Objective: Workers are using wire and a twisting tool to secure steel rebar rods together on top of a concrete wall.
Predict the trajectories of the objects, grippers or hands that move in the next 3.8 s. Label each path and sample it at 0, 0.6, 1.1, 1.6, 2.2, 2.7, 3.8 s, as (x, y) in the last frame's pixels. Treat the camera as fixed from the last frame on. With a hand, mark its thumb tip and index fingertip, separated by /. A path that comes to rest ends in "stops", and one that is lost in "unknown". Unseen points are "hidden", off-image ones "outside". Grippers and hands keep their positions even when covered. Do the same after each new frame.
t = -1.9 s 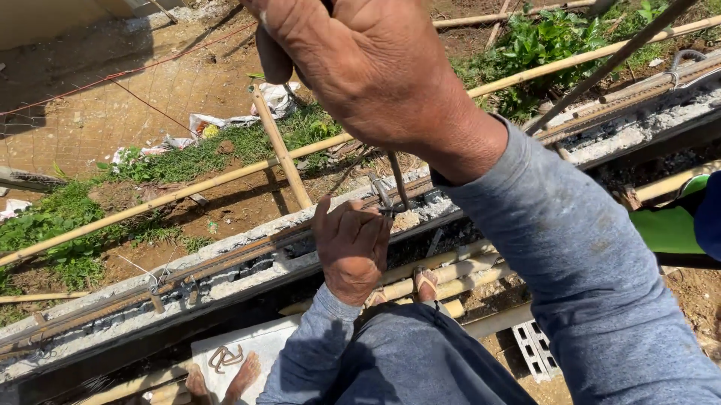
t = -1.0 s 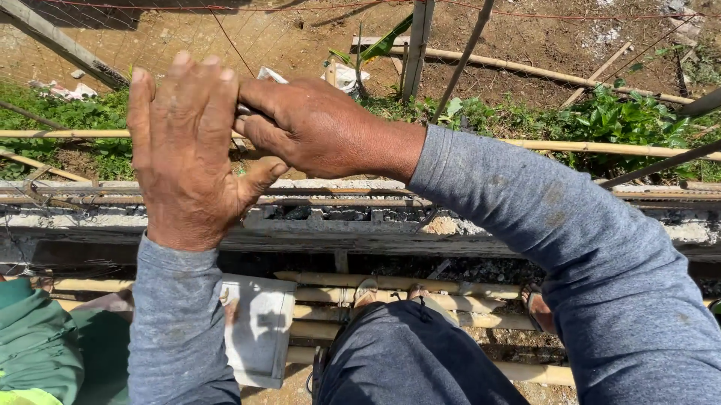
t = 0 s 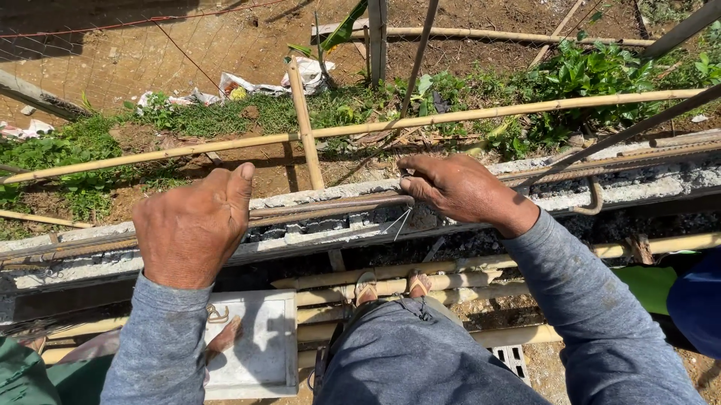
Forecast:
hooked steel twisting tool: (321, 207) (308, 217) (317, 227) (334, 248) (381, 264) (381, 273) (460, 292)
thin tie wire: (403, 217) (401, 216) (402, 214) (404, 215) (409, 228) (411, 249) (400, 234)
left hand: (254, 176)/(230, 200) (269, 234)/(238, 242) (274, 254)/(248, 268) (307, 277)/(298, 299) (371, 290)/(391, 302) (384, 300)/(386, 280) (384, 213)/(386, 183)
right hand: (405, 185)/(403, 160) (403, 189)/(401, 166) (401, 189)/(397, 170) (402, 188)/(400, 167) (390, 195)/(388, 171) (379, 311)/(384, 286) (483, 314)/(495, 308)

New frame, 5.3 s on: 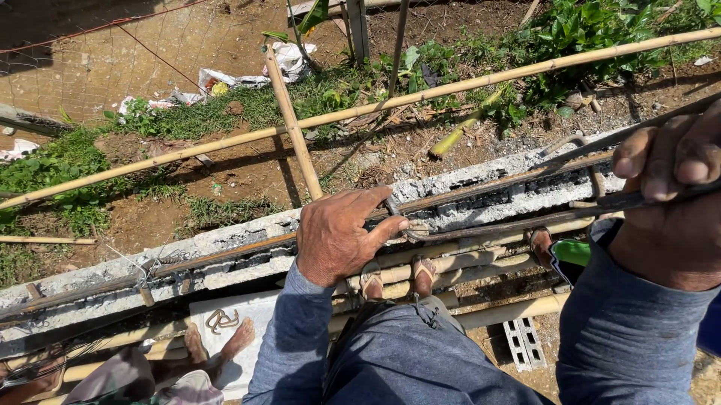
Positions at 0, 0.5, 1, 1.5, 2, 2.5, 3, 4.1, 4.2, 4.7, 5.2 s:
hooked steel twisting tool: hidden hidden (555, 223) (541, 246) (546, 270) (489, 281) (454, 268) (537, 259) (537, 256) (532, 252) (536, 246)
left hand: (406, 225)/(387, 192) (373, 240)/(361, 227) (412, 240)/(378, 213) (400, 235)/(377, 214) (403, 235)/(380, 218) (411, 237)/(380, 222) (403, 233)/(380, 218) stops

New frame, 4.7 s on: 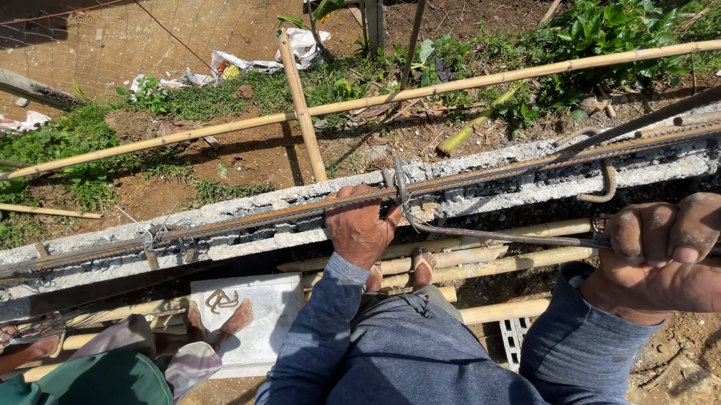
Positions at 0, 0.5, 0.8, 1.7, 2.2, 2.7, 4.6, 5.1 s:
hooked steel twisting tool: (535, 240) (539, 231) (539, 206) (458, 157) (426, 211) (422, 179) hidden hidden
left hand: (403, 214)/(382, 200) (403, 213)/(382, 202) (402, 209)/(378, 205) (401, 205)/(384, 192) (403, 209)/(379, 209) (403, 210)/(384, 202) outside outside
right hand: outside/(694, 255) outside outside/(664, 132) outside/(333, 9) (398, 210)/(416, 184) (396, 196)/(420, 182) unknown

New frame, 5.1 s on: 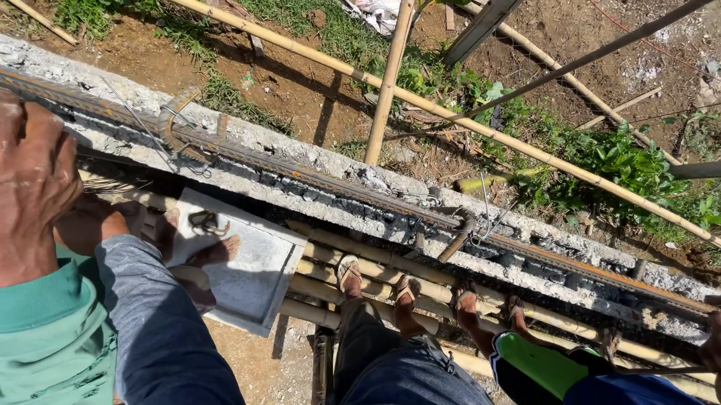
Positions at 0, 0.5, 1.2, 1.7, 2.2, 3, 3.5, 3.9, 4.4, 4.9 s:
hooked steel twisting tool: hidden (669, 370) (669, 370) hidden hidden (534, 340) (522, 343) (555, 362) (510, 361) (506, 351)
thin tie wire: hidden hidden hidden hidden hidden (484, 285) (487, 296) (503, 349) (488, 342) (482, 319)
left hand: (51, 144)/(42, 134) (43, 146)/(29, 152) (61, 132)/(74, 154) (92, 123)/(88, 121) (201, 257)/(193, 246) (466, 273)/(471, 278) (492, 311)/(510, 283) (497, 346)/(492, 335) (495, 349)/(505, 336) (472, 293)/(471, 273)

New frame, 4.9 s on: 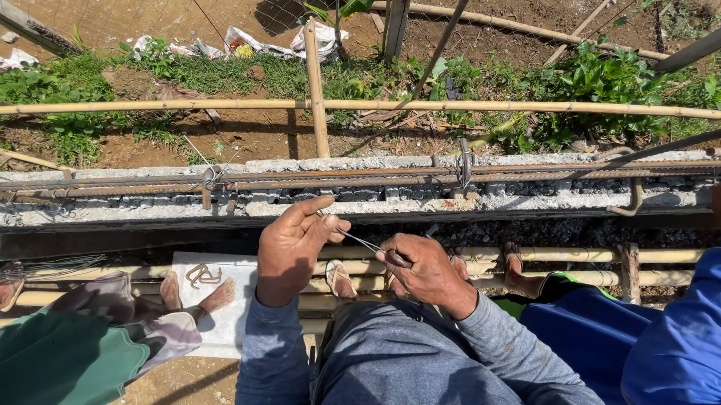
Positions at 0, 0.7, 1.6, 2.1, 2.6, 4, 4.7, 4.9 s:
hooked steel twisting tool: (401, 263) (417, 265) (434, 267) (444, 263) (488, 246) (493, 203) (472, 199) (465, 197)
thin tie wire: (358, 240) (364, 246) (395, 218) (408, 234) (413, 244) hidden hidden hidden
left hand: (325, 217)/(325, 202) (322, 227)/(340, 214) (395, 212)/(377, 162) (403, 226)/(417, 186) (409, 213)/(412, 193) (351, 177)/(342, 150) (377, 179)/(364, 170) (378, 179)/(364, 172)
right hand: (377, 259)/(383, 259) (407, 260)/(403, 265) (425, 232)/(415, 234) (419, 245)/(412, 242) (461, 243)/(458, 233) (476, 184)/(481, 183) (456, 178)/(464, 183) (450, 179)/(459, 186)

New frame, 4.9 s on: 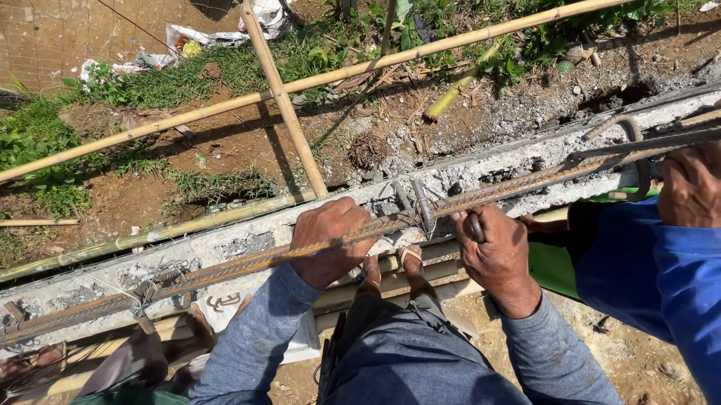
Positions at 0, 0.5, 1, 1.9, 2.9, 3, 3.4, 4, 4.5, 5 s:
hooked steel twisting tool: (475, 230) (471, 238) (475, 234) (454, 234) (443, 221) (443, 222) (445, 223) (447, 221) (450, 222) (443, 246)
thin tie wire: hidden hidden (380, 208) (381, 216) (377, 203) (378, 203) (383, 208) (393, 211) (394, 217) (397, 220)
left hand: (376, 232)/(359, 228) (378, 230)/(361, 226) (373, 231)/(366, 205) (375, 227)/(374, 201) (384, 208)/(379, 197) (383, 206)/(379, 200) (388, 212)/(379, 205) (410, 228)/(379, 217) (409, 232)/(396, 212) (411, 222)/(395, 206)
right hand: (455, 212)/(466, 217) (447, 225)/(460, 224) (442, 223)/(455, 221) (428, 220)/(433, 216) (421, 210)/(419, 198) (422, 210)/(421, 198) (426, 210)/(424, 199) (426, 210)/(425, 200) (426, 216)/(424, 203) (423, 230)/(426, 223)

